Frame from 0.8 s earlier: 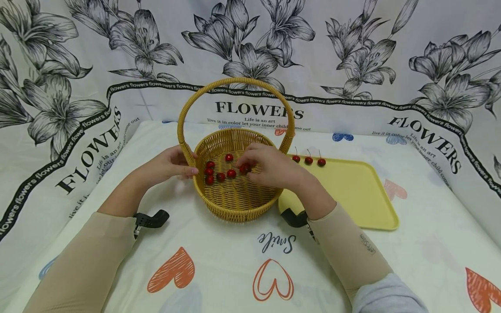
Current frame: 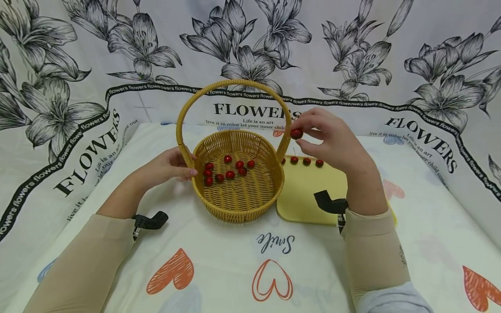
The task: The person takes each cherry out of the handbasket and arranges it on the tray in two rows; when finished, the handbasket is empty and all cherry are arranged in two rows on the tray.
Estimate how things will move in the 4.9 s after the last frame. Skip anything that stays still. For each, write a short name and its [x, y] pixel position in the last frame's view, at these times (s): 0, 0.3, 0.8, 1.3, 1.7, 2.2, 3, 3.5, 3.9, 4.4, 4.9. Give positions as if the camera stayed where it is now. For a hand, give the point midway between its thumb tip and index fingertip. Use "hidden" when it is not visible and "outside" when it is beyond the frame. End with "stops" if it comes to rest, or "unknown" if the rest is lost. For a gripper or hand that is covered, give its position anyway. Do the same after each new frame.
red cherry: [297, 133] [320, 124] [334, 129] [335, 152] [334, 162] stops
right hand: [290, 137] [314, 126] [329, 131] [329, 155] [330, 164] [330, 164] [330, 163] [330, 161] [331, 148] [321, 135] [298, 139]

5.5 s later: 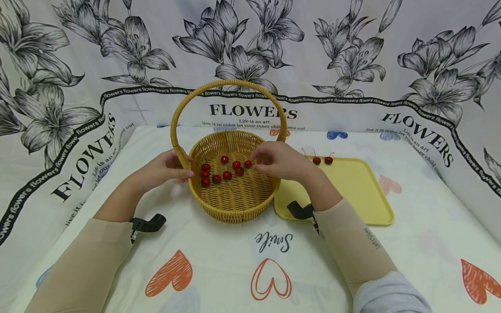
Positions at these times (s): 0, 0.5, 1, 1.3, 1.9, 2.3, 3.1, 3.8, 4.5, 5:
red cherry: [239, 171] [239, 171] [240, 173] [241, 176] [238, 184] [231, 188] [231, 193] [250, 166] [309, 138] [336, 134]
right hand: [247, 166] [235, 177] [235, 176] [236, 179] [233, 187] [233, 189] [224, 201] [244, 171] [305, 142] [329, 135]

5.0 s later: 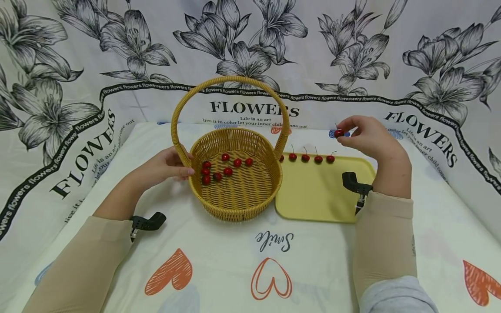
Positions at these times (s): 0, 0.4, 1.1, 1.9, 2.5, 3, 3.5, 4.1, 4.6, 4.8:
red cherry: [339, 133] [347, 142] [345, 159] stops
red cherry: [249, 162] [249, 162] [249, 162] [249, 162] [249, 162] [249, 162] [249, 162] [248, 174] stops
right hand: [332, 134] [342, 144] [340, 161] [337, 136] [305, 132] [270, 155] [240, 167] [242, 180] [243, 182] [240, 179]

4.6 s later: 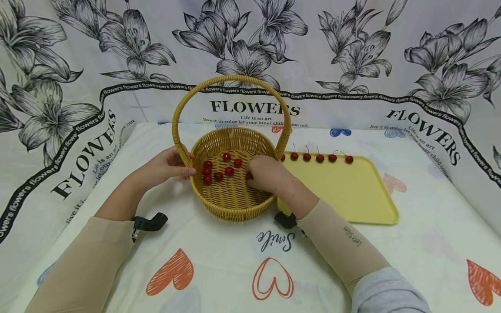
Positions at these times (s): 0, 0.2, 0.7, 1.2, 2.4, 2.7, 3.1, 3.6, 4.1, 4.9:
red cherry: [249, 176] [248, 172] [261, 158] [294, 142] [357, 142] [365, 152] [363, 160] stops
right hand: [244, 181] [241, 179] [254, 161] [288, 143] [352, 143] [360, 153] [358, 162] [359, 162] [358, 150] [313, 131]

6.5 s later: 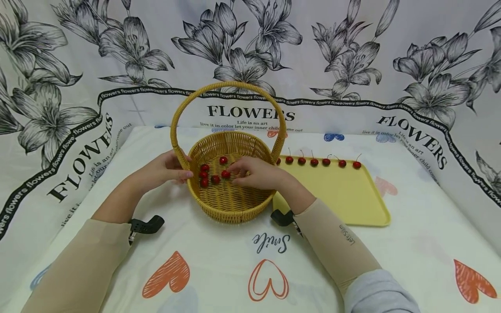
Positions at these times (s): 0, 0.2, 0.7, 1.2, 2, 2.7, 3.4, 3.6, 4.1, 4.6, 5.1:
red cherry: [225, 175] [225, 175] [230, 177] [244, 178] [284, 156] [286, 165] [282, 168] stops
right hand: [225, 177] [223, 177] [223, 181] [238, 181] [276, 158] [278, 168] [273, 173] [273, 172] [284, 157] [276, 154] [233, 176]

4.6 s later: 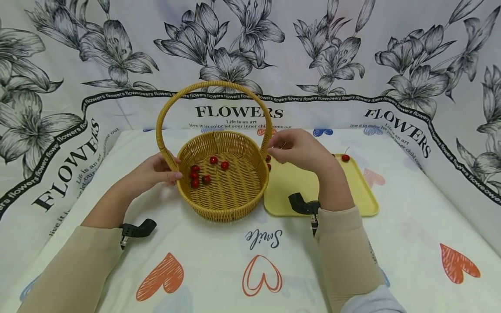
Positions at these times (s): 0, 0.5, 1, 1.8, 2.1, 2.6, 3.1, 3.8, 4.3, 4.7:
red cherry: [206, 179] [206, 179] [208, 186] [212, 198] [215, 185] [245, 154] [283, 140] [282, 158] [280, 166] [281, 165]
right hand: [263, 151] [221, 176] [200, 190] [203, 206] [208, 191] [239, 159] [274, 142] [277, 162] [276, 169] [277, 167]

